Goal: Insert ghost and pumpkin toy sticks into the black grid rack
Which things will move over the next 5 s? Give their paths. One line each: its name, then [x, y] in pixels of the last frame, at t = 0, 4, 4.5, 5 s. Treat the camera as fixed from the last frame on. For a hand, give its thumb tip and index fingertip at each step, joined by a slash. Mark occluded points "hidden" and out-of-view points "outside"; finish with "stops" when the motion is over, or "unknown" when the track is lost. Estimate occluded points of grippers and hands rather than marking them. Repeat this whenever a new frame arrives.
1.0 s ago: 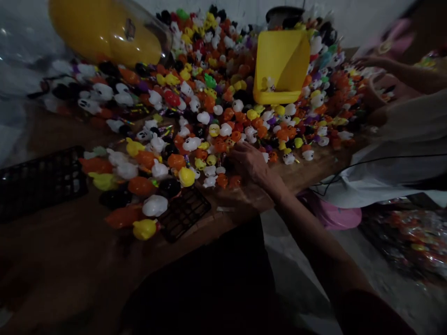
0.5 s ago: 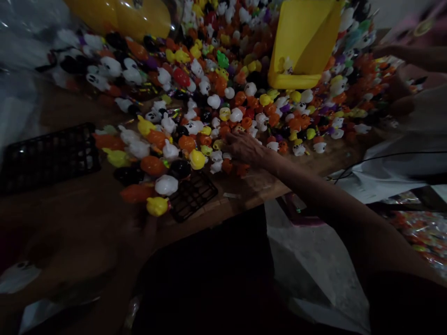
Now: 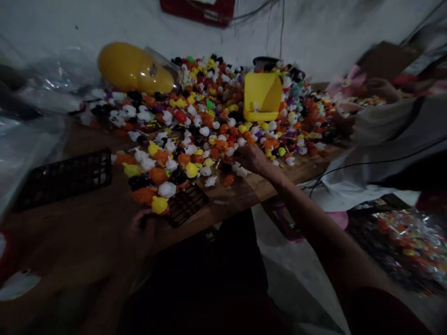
small orange and white toy stick: [228, 161] hidden hidden [218, 266]
left hand: [153, 214]/[152, 213] [317, 312]/[317, 300] [276, 259]/[275, 258] unknown

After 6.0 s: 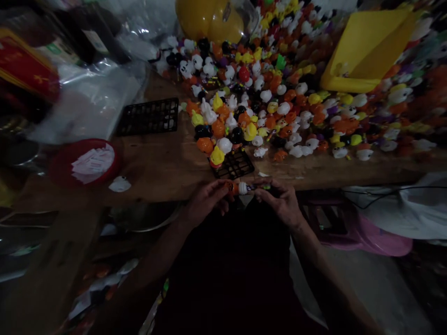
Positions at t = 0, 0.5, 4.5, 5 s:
small orange and white toy stick: [241, 188] [237, 164] hidden hidden
left hand: [232, 189]/[232, 185] [213, 177]/[210, 169] [223, 138]/[228, 125] unknown
right hand: [253, 189]/[252, 186] [246, 160]/[241, 159] unknown

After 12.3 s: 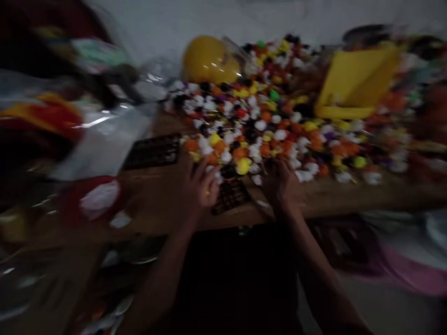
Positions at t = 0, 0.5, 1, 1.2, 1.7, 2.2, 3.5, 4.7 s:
white ghost toy stick: hidden hidden hidden [281, 156] [246, 189] [238, 188] [225, 184] [225, 188]
left hand: [218, 182]/[224, 168] [218, 185]/[227, 167] [218, 181]/[223, 167] [215, 180]/[221, 172] [221, 188]/[221, 173] [217, 192]/[210, 157] [232, 190]/[227, 178] [231, 191]/[228, 178]
right hand: [265, 166]/[267, 161] [284, 161]/[280, 164] [268, 167]/[266, 170] [274, 173]/[273, 173] [233, 195]/[231, 197] [227, 194]/[226, 196] [225, 199]/[223, 197] [289, 162]/[284, 173]

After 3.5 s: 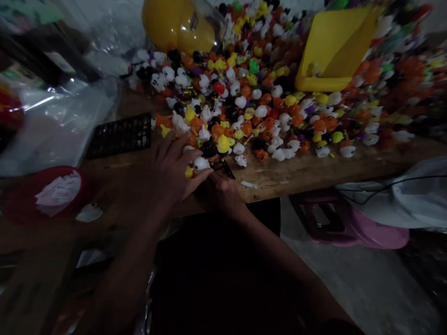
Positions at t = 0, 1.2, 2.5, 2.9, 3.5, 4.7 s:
orange pumpkin toy stick: hidden [268, 136] [245, 159] [243, 166] [229, 172] [243, 163]
left hand: [210, 170]/[203, 158] [209, 171]/[204, 157] [207, 187]/[209, 180] [200, 179]/[198, 160] [208, 178]/[200, 157] [170, 188]/[164, 178]
right hand: [206, 183]/[205, 181] [267, 134]/[262, 148] [232, 174]/[234, 179] [230, 178]/[229, 177] [243, 176]/[238, 173] [249, 172]/[247, 169]

